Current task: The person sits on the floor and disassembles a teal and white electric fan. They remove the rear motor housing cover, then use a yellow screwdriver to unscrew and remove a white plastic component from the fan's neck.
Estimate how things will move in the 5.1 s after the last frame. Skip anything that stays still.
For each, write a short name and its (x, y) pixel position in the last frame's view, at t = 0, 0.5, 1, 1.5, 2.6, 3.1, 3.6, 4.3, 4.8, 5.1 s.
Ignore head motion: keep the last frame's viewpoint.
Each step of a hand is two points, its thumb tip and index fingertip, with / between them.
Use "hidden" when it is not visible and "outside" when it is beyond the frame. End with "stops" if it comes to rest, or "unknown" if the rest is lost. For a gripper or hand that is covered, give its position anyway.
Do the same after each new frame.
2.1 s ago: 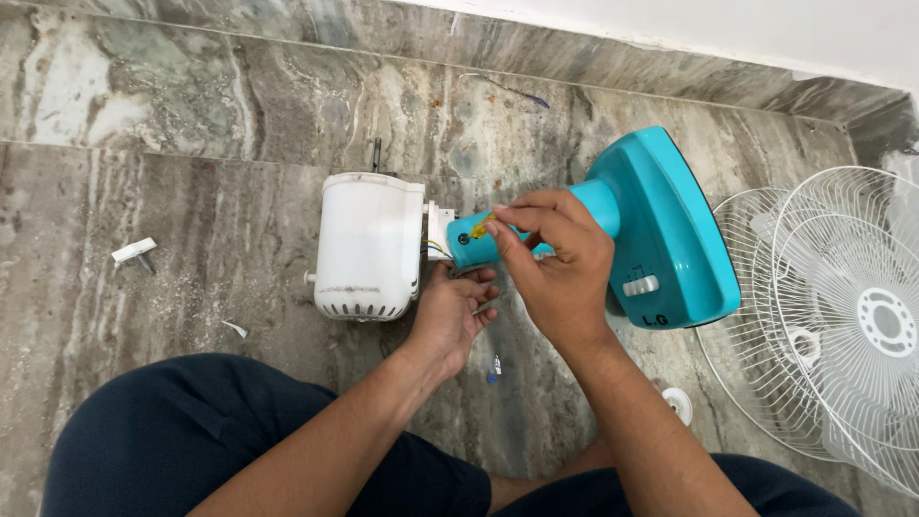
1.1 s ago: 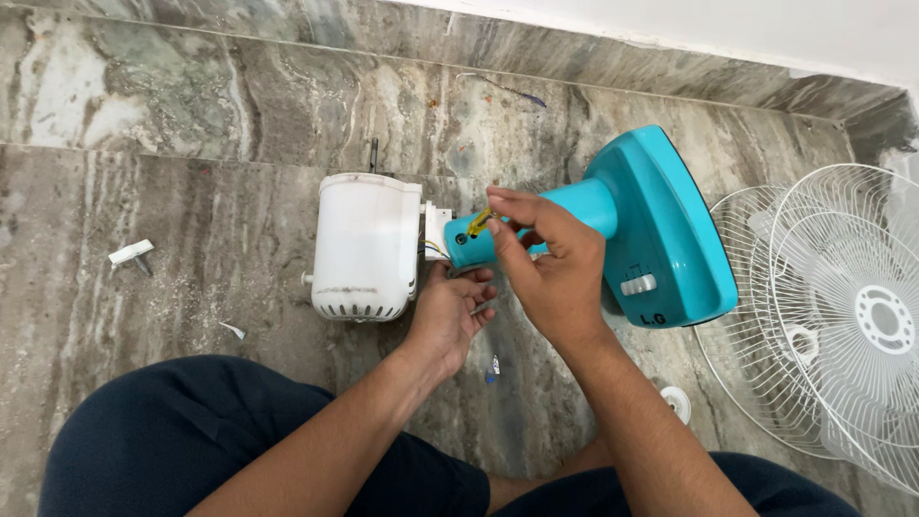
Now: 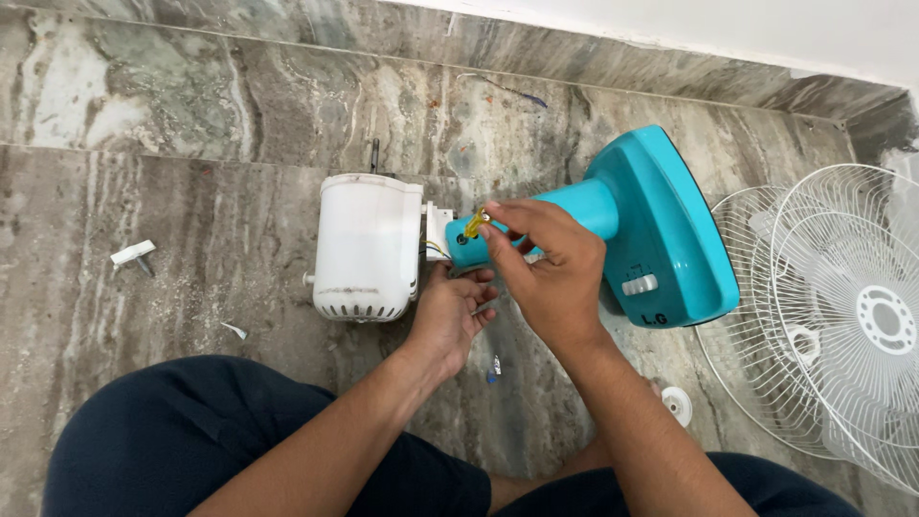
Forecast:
right hand: (485, 229)/(491, 206) (495, 224)/(498, 199) (490, 227)/(495, 198) (492, 228)/(496, 196) (495, 224)/(497, 206) (495, 228)/(494, 203) (496, 223)/(496, 200) (497, 225)/(494, 207) (499, 222)/(500, 198) (506, 215)/(504, 192)

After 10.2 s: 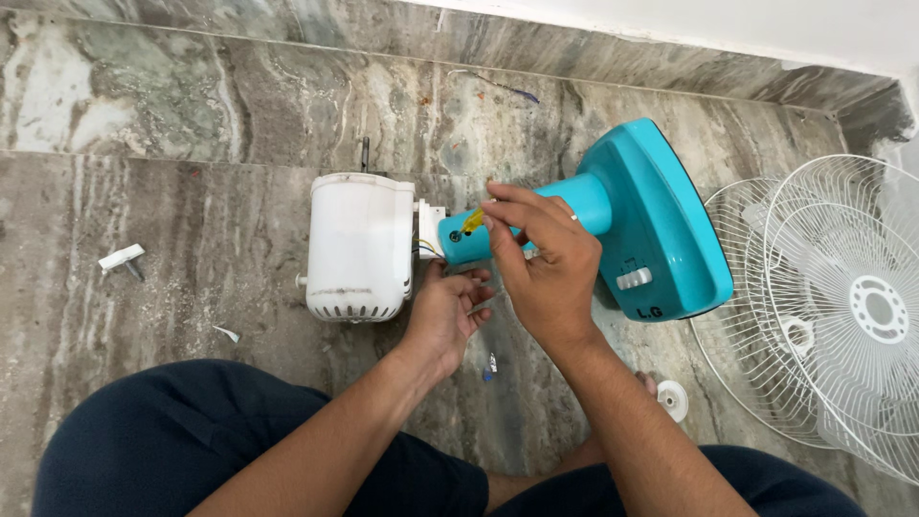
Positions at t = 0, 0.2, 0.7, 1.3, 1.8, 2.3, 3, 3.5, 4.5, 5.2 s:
yellow screwdriver: (474, 221) (475, 220) (476, 219) (478, 217) (485, 212) (490, 209) (500, 204) (503, 204) (518, 208) (503, 212)
left hand: (471, 283)/(465, 252) (470, 282)/(466, 253) (469, 280)/(463, 254) (482, 299)/(464, 272) (474, 282)/(466, 260) (487, 294)/(481, 275) (511, 301)/(476, 257) (469, 338)/(477, 290) (463, 333)/(466, 328) (455, 274)/(456, 276)
right hand: (492, 218)/(488, 203) (495, 216)/(490, 206) (497, 217)/(490, 207) (498, 213)/(494, 201) (504, 207)/(501, 187) (515, 199)/(507, 182) (525, 194)/(517, 177) (524, 196)/(520, 176) (540, 190)/(541, 169) (525, 202)/(526, 180)

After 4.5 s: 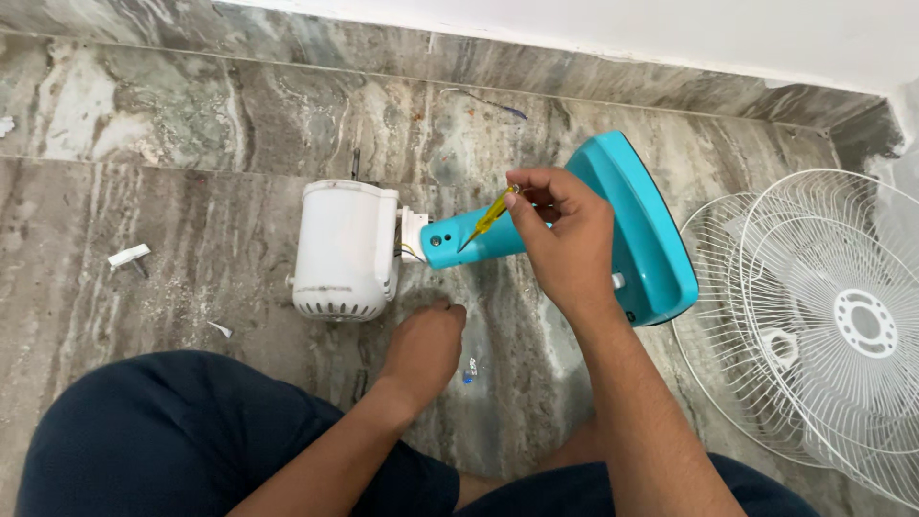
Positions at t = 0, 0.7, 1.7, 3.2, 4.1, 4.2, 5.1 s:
yellow screwdriver: (492, 214) (476, 217) (460, 223) (452, 224) stops
left hand: (450, 336)/(453, 330) (443, 278)/(444, 280) (438, 278)/(436, 286) (397, 251)/(438, 270) (434, 258)/(445, 272) stops
right hand: (513, 197)/(513, 178) (497, 208)/(496, 188) (475, 218)/(477, 200) (466, 226)/(468, 205) stops

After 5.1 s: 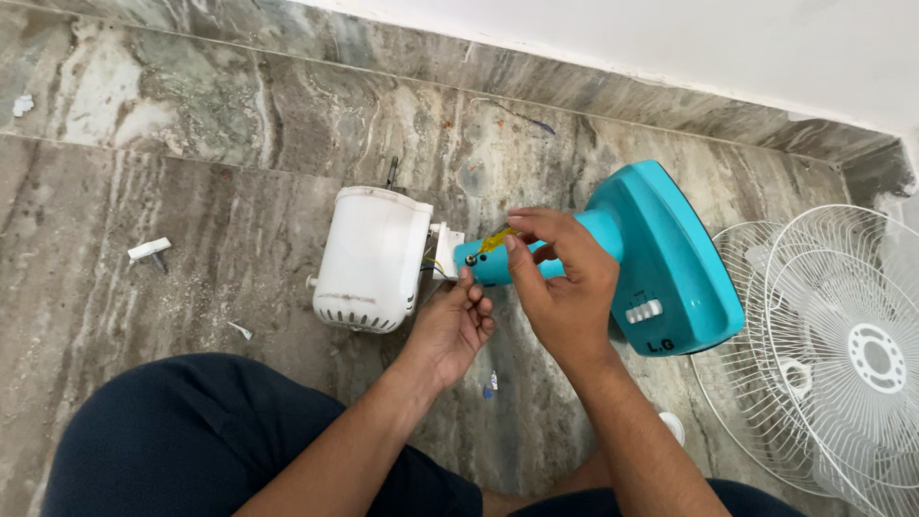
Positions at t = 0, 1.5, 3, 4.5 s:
yellow screwdriver: (495, 240) (496, 240) (532, 235) (526, 248)
right hand: (510, 238)/(515, 220) (504, 237)/(522, 222) (566, 213)/(574, 207) (555, 240)/(565, 235)

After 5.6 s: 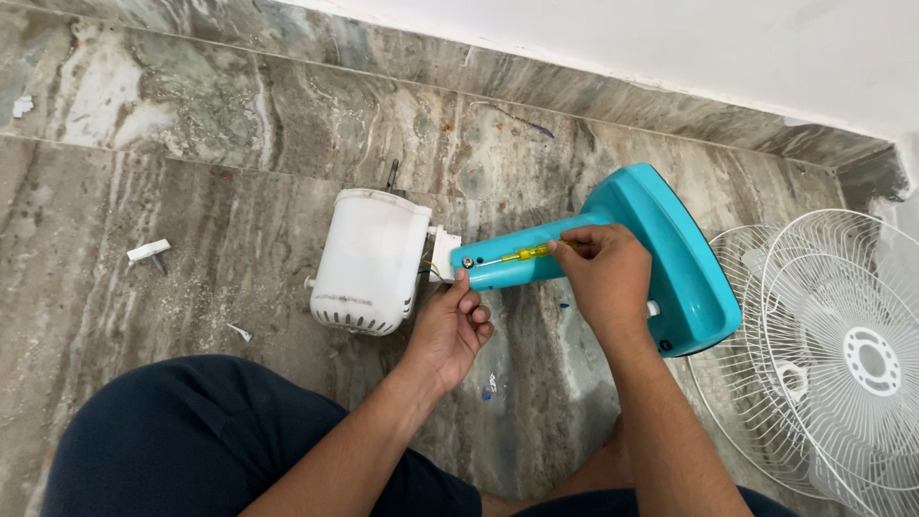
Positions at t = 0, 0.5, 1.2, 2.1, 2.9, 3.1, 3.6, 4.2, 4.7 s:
yellow screwdriver: (526, 254) (528, 253) (526, 255) (525, 255) (523, 260) (534, 265) (523, 399) (545, 483) (545, 483)
long metal bolt: (468, 263) (468, 263) (468, 266) (467, 265) (466, 267) (467, 266) (458, 323) (462, 341) (465, 334)
left hand: (460, 268)/(467, 282) (461, 268)/(468, 282) (460, 270)/(467, 287) (509, 347)/(493, 326) (467, 270)/(464, 267) (471, 265)/(464, 263) (466, 327)/(460, 318) (466, 342)/(459, 335) (464, 331)/(456, 329)
right hand: (552, 245)/(568, 237) (544, 254)/(558, 238) (537, 256)/(552, 240) (538, 257)/(552, 243) (534, 272)/(545, 244) (543, 271)/(554, 248) (545, 390)/(542, 367) (521, 354)/(514, 336) (492, 353)/(490, 343)

